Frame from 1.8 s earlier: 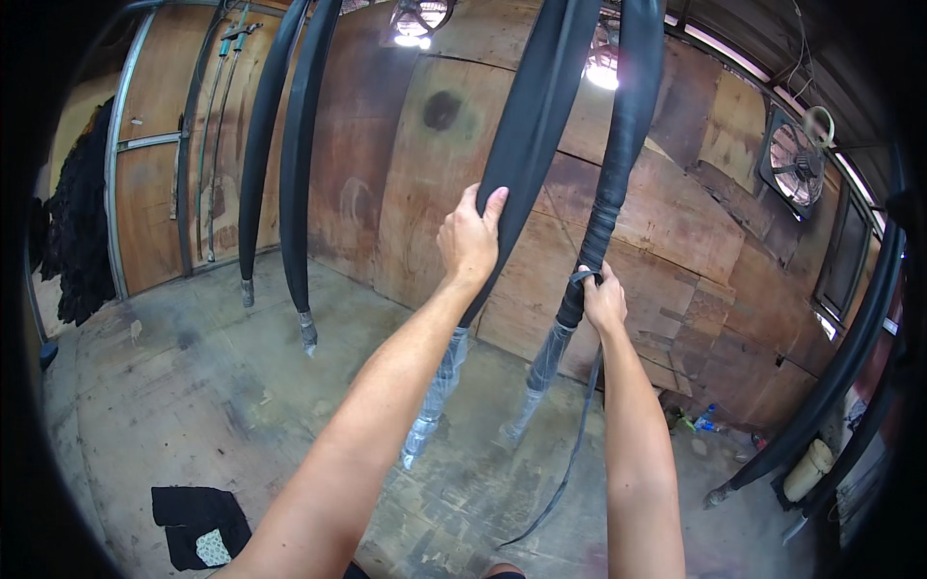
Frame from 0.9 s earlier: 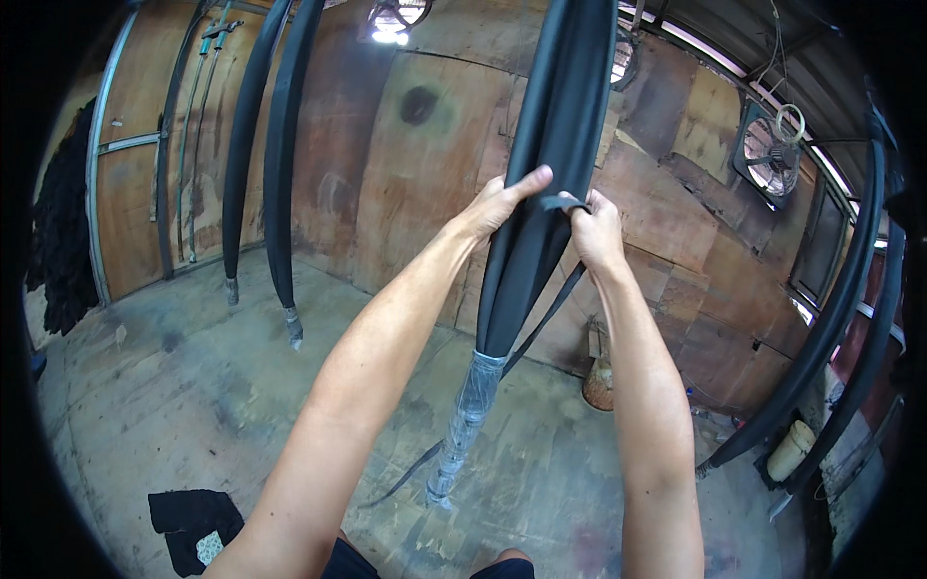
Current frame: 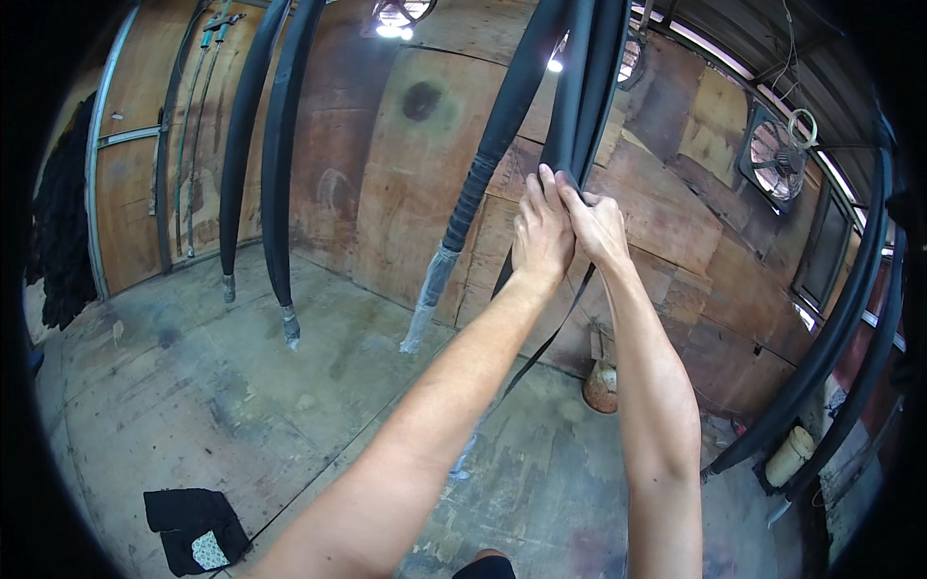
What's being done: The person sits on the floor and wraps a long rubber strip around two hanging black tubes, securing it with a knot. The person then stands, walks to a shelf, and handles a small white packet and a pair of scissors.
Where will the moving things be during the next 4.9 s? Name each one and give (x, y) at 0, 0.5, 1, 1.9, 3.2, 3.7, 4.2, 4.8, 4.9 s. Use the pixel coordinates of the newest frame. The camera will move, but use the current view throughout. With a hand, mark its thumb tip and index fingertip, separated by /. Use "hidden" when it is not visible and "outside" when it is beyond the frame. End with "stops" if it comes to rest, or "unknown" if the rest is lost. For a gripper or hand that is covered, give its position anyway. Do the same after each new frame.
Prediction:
black fabric tube with plastic-wrapped tip: (568, 174) (564, 204) (594, 208) (532, 185) (585, 204) (558, 202) (559, 206) (564, 200) (564, 200)
black fabric tube with spiral binding: (485, 162) (485, 162) (485, 162) (485, 162) (496, 185) (507, 190) (480, 174) (447, 160) (447, 160)
long black rubber strip: (550, 340) (562, 330) (599, 331) (537, 309) (599, 278) (573, 234) (575, 237) (564, 310) (564, 310)
left hand: (560, 213)/(537, 167) (579, 217)/(536, 186) (607, 234)/(598, 233) (537, 212)/(544, 221) (501, 195)/(464, 182) (515, 205)/(477, 188) (539, 193)/(482, 164) (578, 201)/(575, 218) (579, 201)/(575, 218)
right hand: (557, 180)/(571, 207) (576, 190)/(579, 203) (601, 198)/(598, 205) (527, 173)/(548, 189) (595, 182)/(587, 189) (569, 174)/(559, 185) (573, 173)/(564, 186) (577, 173)/(570, 191) (578, 173)/(572, 192)

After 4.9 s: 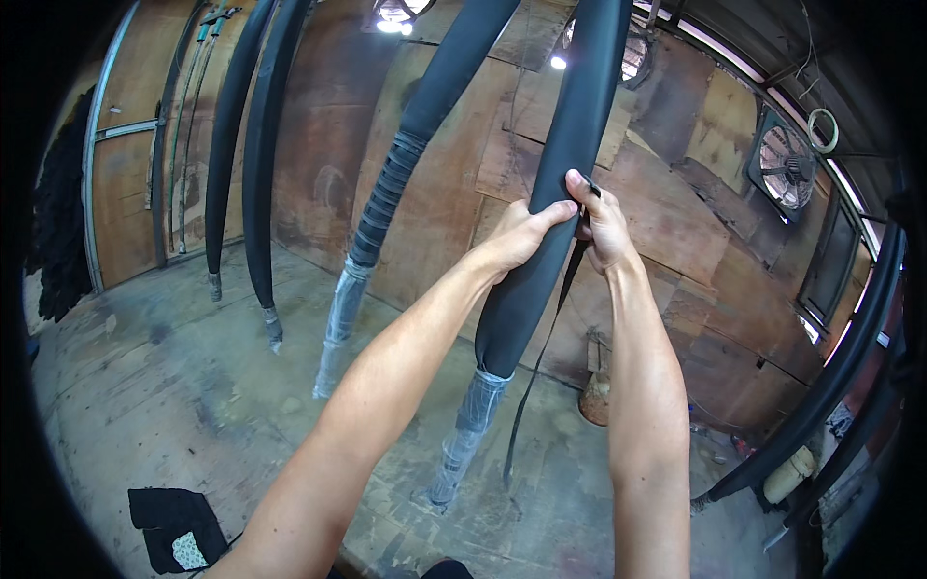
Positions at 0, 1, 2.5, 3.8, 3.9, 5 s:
black fabric tube with plastic-wrapped tip: (555, 203) (573, 231) (561, 223) outside outside (767, 151)
long black rubber strip: (550, 333) (638, 381) (585, 383) (299, 96) (173, 69) outside
left hand: (572, 204)/(569, 223) (598, 213)/(582, 234) (572, 181)/(582, 226) unknown
right hand: (571, 170)/(565, 192) (654, 229)/(639, 222) (577, 192)/(581, 197) (398, 73)/(456, 147) (334, 24)/(422, 83) (156, 99)/(165, 104)

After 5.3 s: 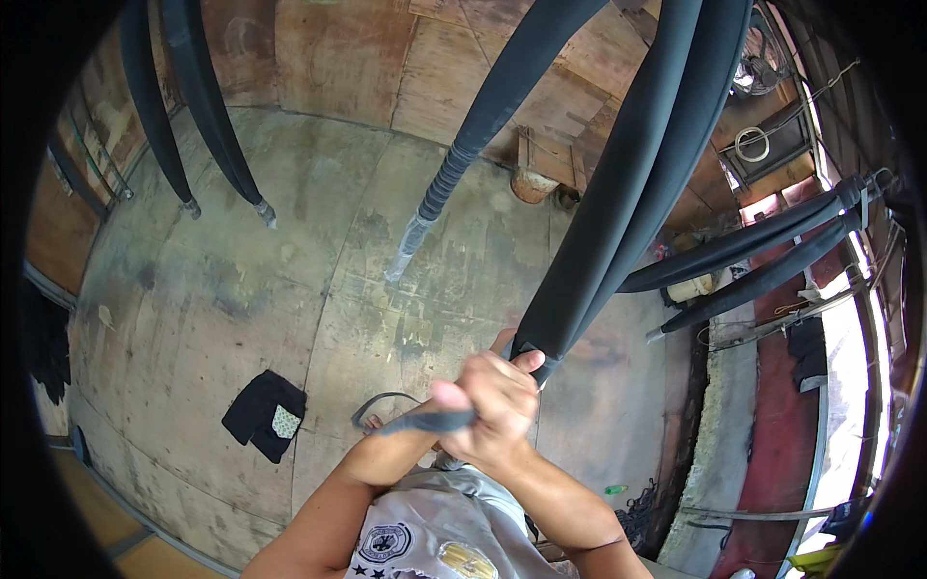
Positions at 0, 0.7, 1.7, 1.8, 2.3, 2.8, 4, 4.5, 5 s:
black fabric tube with plastic-wrapped tip: (569, 297) (568, 299) (553, 314) (554, 309) (572, 296) (572, 294) (568, 279) (558, 289) (548, 300)
long black rubber strip: (432, 421) (572, 469) (581, 431) (574, 406) (505, 273) (466, 391) (431, 337) (480, 400) (595, 454)
left hand: (528, 362)/(535, 359) (546, 370)/(562, 353) (542, 378)/(548, 369) (546, 381)/(550, 368) (546, 381)/(572, 363) (557, 364)/(567, 349) (552, 359)/(532, 340) (562, 362)/(548, 350) (552, 381)/(545, 363)
right hand: (421, 386)/(462, 404) (702, 458)/(626, 473) (688, 391)/(663, 418) (678, 350)/(659, 378) (488, 227)/(498, 263) (580, 348)/(574, 336) (472, 337)/(475, 317) (369, 442)/(382, 439) (716, 416)/(679, 435)

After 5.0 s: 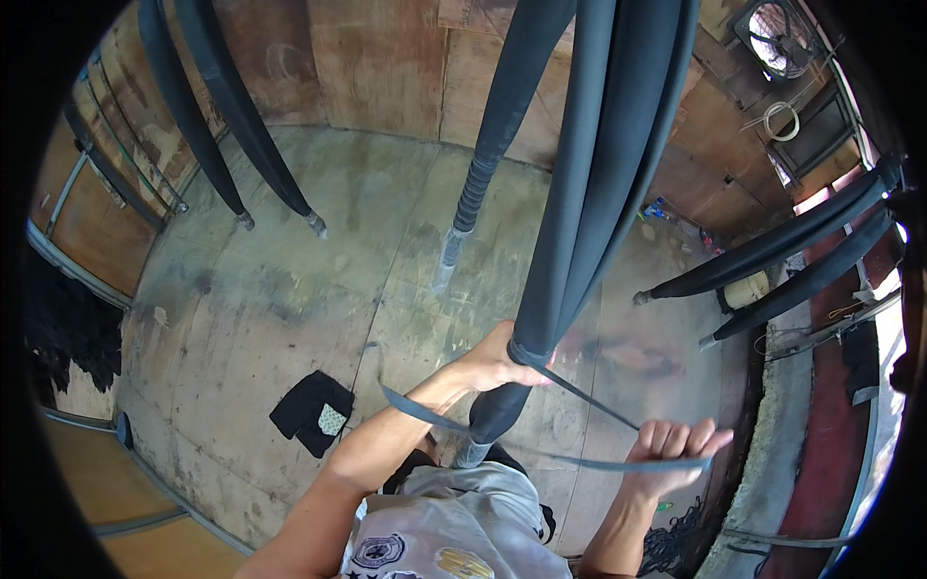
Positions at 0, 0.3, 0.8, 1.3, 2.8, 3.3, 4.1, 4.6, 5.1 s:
black fabric tube with plastic-wrapped tip: (550, 297) (554, 294) (558, 278) (553, 277) (542, 277) (537, 294) (549, 287) (553, 280) (553, 279)
long black rubber strip: (594, 463) (444, 395) (461, 398) (546, 423) (404, 481) (538, 378) (477, 406) (473, 408) (552, 359)
left hand: (551, 381)/(547, 362) (550, 385)/(557, 355) (552, 355)/(560, 335) (556, 345)/(557, 332) (546, 361)/(538, 346) (544, 379)/(540, 356) (553, 367)/(555, 335) (553, 359)/(547, 346) (552, 352)/(545, 340)
right hand: (734, 431)/(691, 451) (602, 256)/(593, 279) (568, 332)/(565, 322) (610, 401)/(606, 398) (397, 511)/(422, 492) (641, 301)/(631, 333) (562, 371)/(570, 357) (513, 420)/(524, 414) (531, 415)/(527, 402)

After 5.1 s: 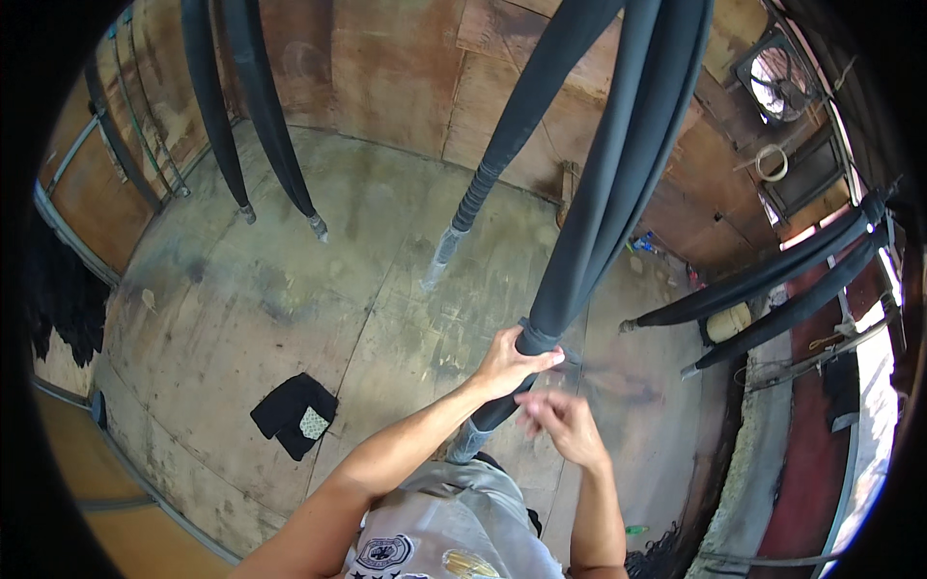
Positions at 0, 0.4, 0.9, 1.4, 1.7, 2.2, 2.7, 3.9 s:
black fabric tube with plastic-wrapped tip: (562, 289) (563, 291) (550, 301) (547, 315) (548, 315) (548, 323) (545, 313) (558, 299)
long black rubber strip: (558, 362) (380, 311) (451, 495) (460, 424) (492, 336) (474, 407) (463, 409) (475, 355)
left hand: (558, 355)/(551, 345) (560, 359)/(552, 344) (547, 382)/(542, 365) (549, 392)/(547, 370) (548, 390)/(557, 354) (549, 381)/(549, 357) (546, 376)/(546, 346) (552, 373)/(547, 354)
right hand: (534, 416)/(529, 404) (444, 337)/(454, 332) (500, 536)/(500, 515) (580, 288)/(572, 314) (492, 268)/(502, 299) (543, 407)/(547, 392) (480, 432)/(498, 439) (374, 363)/(393, 377)

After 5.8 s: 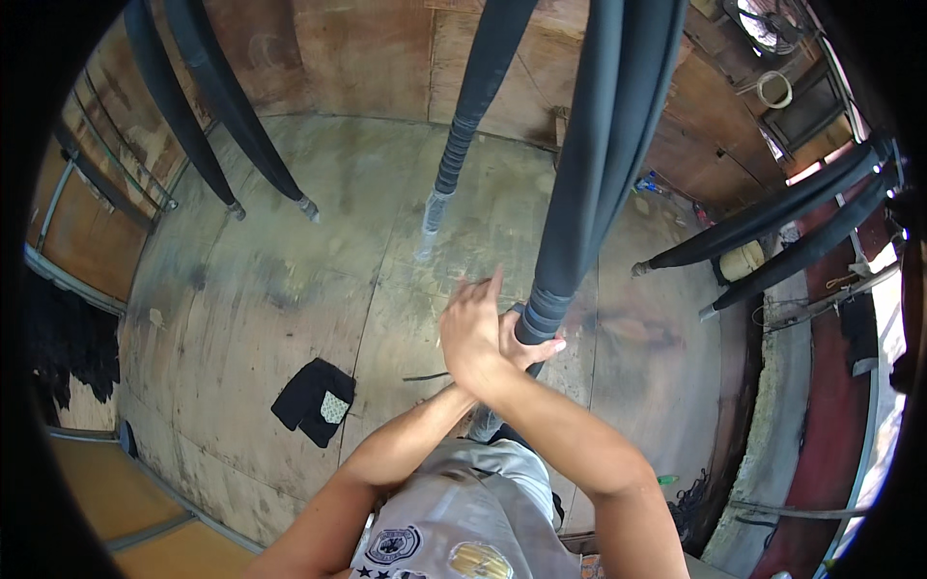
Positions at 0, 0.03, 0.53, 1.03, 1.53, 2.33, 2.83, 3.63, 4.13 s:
black fabric tube with plastic-wrapped tip: (559, 268) (560, 267) (558, 263) (550, 271) (546, 284) (572, 279) (554, 284) (556, 275) (547, 284)
long black rubber strip: (435, 376) (442, 380) (499, 308) (444, 490) (574, 351) (505, 374) (584, 375) (473, 337) (484, 524)
left hand: (555, 346)/(549, 316) (554, 346)/(547, 314) (557, 343)/(546, 324) (550, 368)/(543, 335) (550, 375)/(546, 356) (565, 363)/(560, 346) (553, 358)/(545, 348) (547, 361)/(533, 339) (544, 384)/(526, 368)
right hand: (478, 335)/(473, 304) (488, 333)/(484, 302) (435, 328)/(440, 327) (422, 497)/(469, 506) (647, 286)/(631, 322) (591, 304)/(592, 293) (596, 364)/(593, 369) (381, 352)/(396, 352) (495, 544)/(499, 516)

